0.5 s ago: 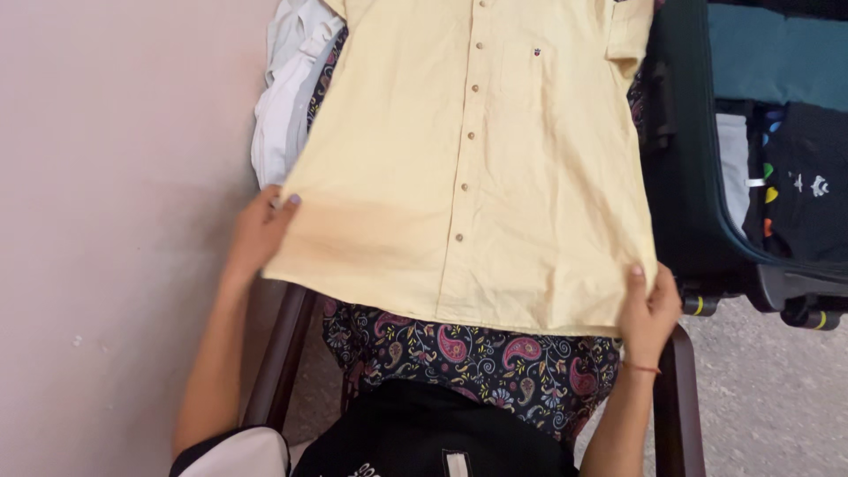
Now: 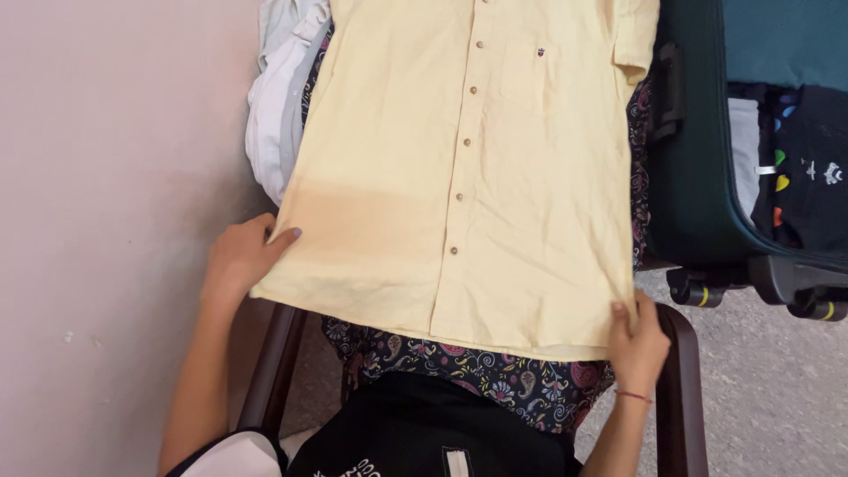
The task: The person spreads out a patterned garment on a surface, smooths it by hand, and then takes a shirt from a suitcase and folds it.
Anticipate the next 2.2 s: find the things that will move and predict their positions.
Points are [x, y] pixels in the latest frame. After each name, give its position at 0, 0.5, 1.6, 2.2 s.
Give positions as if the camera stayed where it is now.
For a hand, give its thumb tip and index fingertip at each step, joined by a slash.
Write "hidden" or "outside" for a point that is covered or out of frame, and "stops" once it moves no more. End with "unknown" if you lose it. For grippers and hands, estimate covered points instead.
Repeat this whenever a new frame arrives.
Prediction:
left hand: [296, 233]/[277, 235] [413, 284]/[409, 258] [452, 293]/[446, 265] [463, 296]/[457, 253]
right hand: [618, 303]/[635, 292] [560, 295]/[571, 269] [448, 259]/[457, 253] [469, 269]/[461, 255]

